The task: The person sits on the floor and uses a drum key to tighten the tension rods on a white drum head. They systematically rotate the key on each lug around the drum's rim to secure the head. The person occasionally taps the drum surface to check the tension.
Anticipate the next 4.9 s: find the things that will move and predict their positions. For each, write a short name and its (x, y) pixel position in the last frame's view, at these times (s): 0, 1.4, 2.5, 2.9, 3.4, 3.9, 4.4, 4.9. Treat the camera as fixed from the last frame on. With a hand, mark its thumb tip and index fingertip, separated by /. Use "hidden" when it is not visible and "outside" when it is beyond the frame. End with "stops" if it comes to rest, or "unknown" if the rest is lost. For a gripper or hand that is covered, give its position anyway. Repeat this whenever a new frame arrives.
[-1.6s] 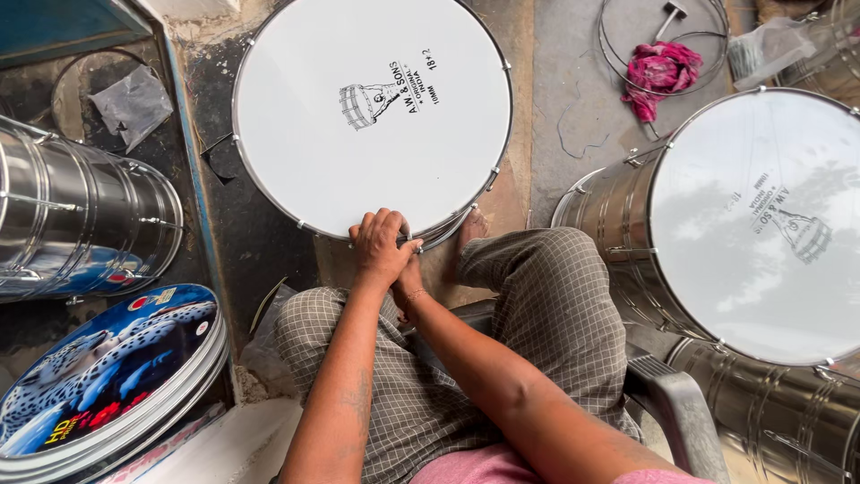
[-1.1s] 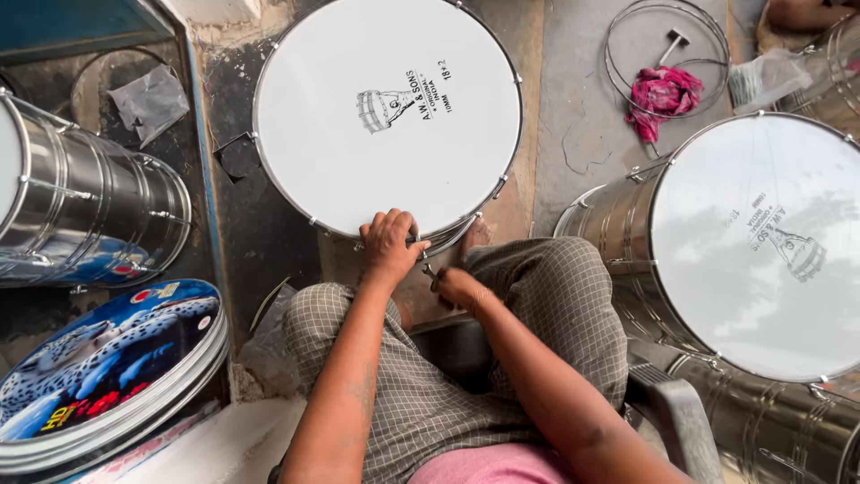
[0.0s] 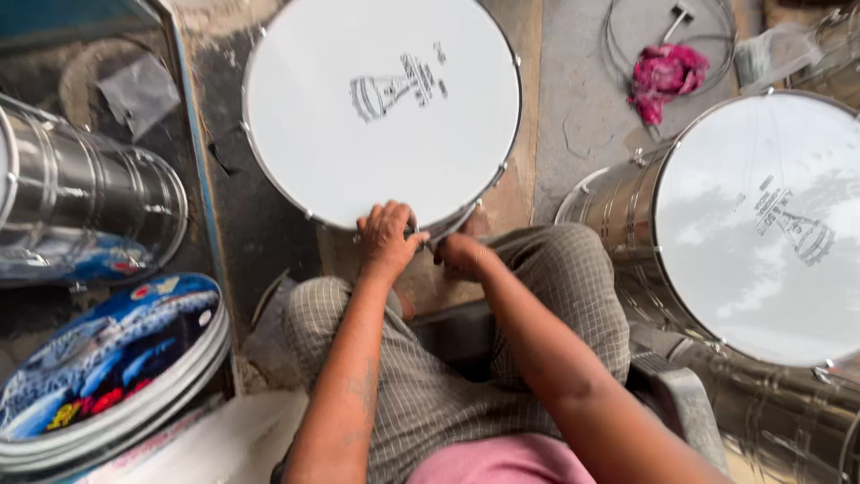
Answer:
small metal wrench: (433, 249) (434, 252) (441, 252) (444, 252) (436, 253) (426, 259) (415, 266) (423, 252)
left hand: (427, 239)/(410, 226) (428, 233)/(411, 222) (426, 235)/(408, 214) (431, 239)/(412, 212) (432, 239)/(413, 217) (425, 234)/(405, 209) (423, 238)/(407, 225) (426, 239)/(409, 225)
right hand: (443, 262)/(439, 261) (447, 265)/(445, 260) (420, 268)/(420, 250) (437, 256)/(443, 260) (426, 262)/(427, 262) (424, 264)/(425, 262) (403, 273)/(401, 270) (419, 253)/(413, 252)

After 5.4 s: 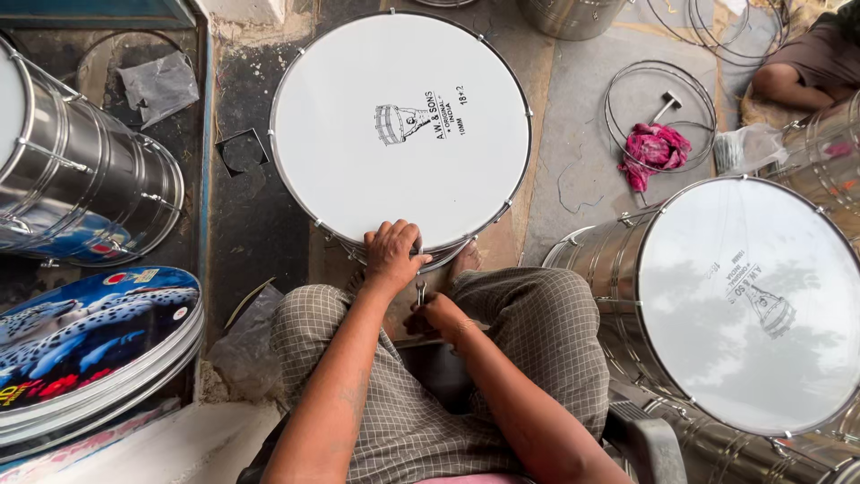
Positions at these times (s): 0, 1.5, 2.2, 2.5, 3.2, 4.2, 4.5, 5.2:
steel drum with white head, bold logo: (400, 140) (401, 138) (405, 141) (401, 151) (404, 130) (405, 177) (405, 177) hidden
small metal wrench: (419, 296) hidden (431, 278) (426, 296) (426, 277) (496, 288) (527, 283) hidden
left hand: (430, 261)/(415, 244) (431, 260)/(416, 245) (432, 260)/(417, 246) (431, 261)/(415, 246) (430, 259)/(416, 244) (442, 250)/(414, 201) (399, 234)/(345, 199) unknown
right hand: (415, 306)/(411, 309) (387, 271)/(386, 265) (431, 273)/(430, 280) (418, 304)/(416, 302) (418, 273)/(414, 277) (494, 284)/(483, 289) (524, 288)/(512, 279) (823, 222)/(857, 194)

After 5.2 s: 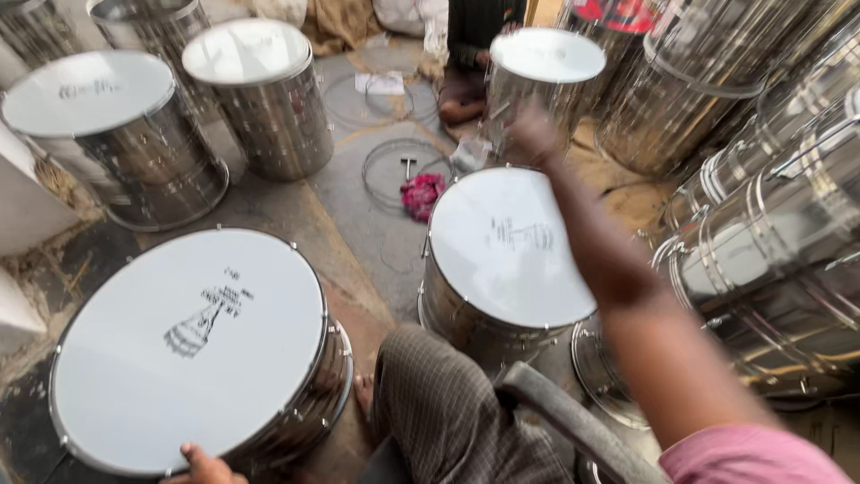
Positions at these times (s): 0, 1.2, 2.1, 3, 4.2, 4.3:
steel drum with white head, bold logo: hidden (225, 303) (239, 296) (216, 251) (230, 249) (230, 249)
small metal wrench: hidden (339, 284) (363, 289) (314, 236) (503, 267) (483, 281)
small dark drum key: hidden hidden hidden hidden (282, 443) (269, 457)
right hand: (493, 183)/(492, 159) (335, 297)/(350, 263) (353, 298)/(359, 288) (301, 253)/(322, 239) (490, 271)/(493, 277) (472, 286)/(475, 292)

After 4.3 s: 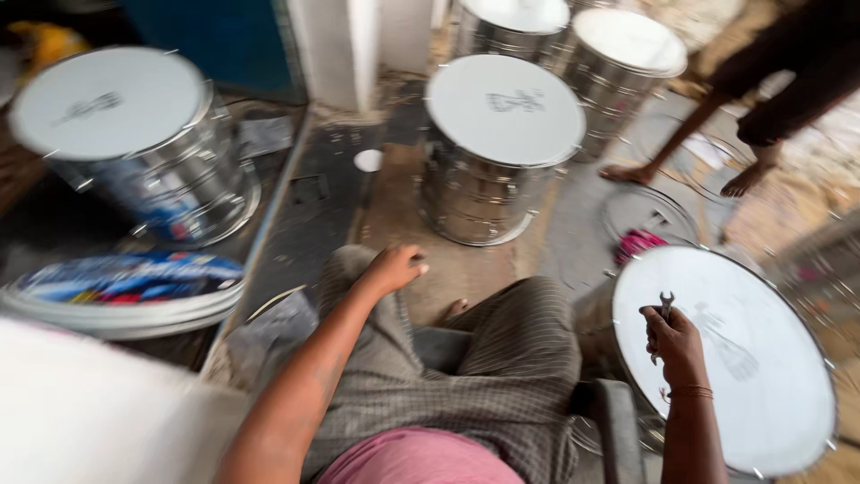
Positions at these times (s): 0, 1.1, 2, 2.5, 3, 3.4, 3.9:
steel drum with white head, faded logo: (719, 360) (719, 360) (703, 345) (693, 361) (648, 292) (615, 231) (500, 164)
small metal wrench: (662, 317) (570, 317) (843, 429) (848, 439) (827, 315) (759, 162) (634, 115)
small dark drum key: (417, 258) (380, 282) hidden hidden hidden hidden hidden
left hand: (424, 269)/(420, 255) (388, 291)/(387, 276) (601, 302)/(595, 277) (609, 314)/(600, 293) (535, 287)/(523, 269) (517, 278)/(499, 267) (426, 218)/(407, 213)
right hand: (649, 311)/(644, 319) (560, 326)/(573, 327) (811, 422)/(846, 450) (797, 424)/(811, 445) (778, 313)/(788, 317) (731, 181)/(746, 179) (613, 135)/(619, 133)

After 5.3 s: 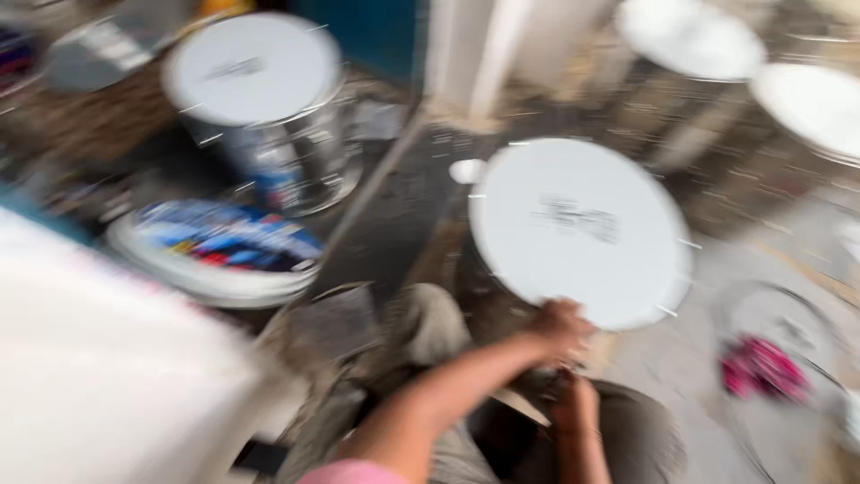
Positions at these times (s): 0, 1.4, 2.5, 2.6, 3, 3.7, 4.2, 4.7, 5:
left hand: (577, 344)/(589, 329) (554, 333)/(556, 329) stops
right hand: (565, 362)/(556, 358) (514, 330)/(510, 328) (521, 331)/(516, 325) (522, 331)/(517, 324) (522, 332)/(517, 324) (523, 334)/(518, 323) (519, 338)/(515, 324) (527, 333)/(517, 321) (526, 334)/(516, 321)

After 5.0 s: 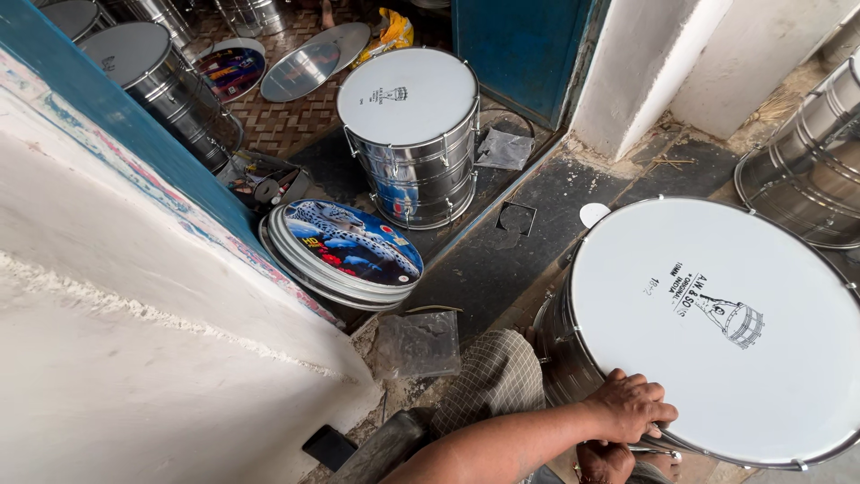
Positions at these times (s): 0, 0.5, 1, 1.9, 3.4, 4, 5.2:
steel drum with white head, faded logo: (705, 333) (705, 333) (705, 334) (704, 336) (706, 333) (703, 323) (681, 316)
small metal wrench: hidden hidden hidden hidden hidden (610, 437) (582, 446)
left hand: (659, 434)/(667, 423) (659, 434)/(667, 424) (659, 434)/(670, 424) (659, 436)/(670, 425) (659, 435)/(665, 424) (644, 410)/(646, 394) (642, 417)/(630, 399)
right hand: (623, 420)/(613, 400) (609, 423)/(609, 404) (604, 421)/(609, 402) (615, 421)/(612, 404) (609, 422)/(605, 410) (601, 423)/(598, 420) (571, 451)/(576, 440)

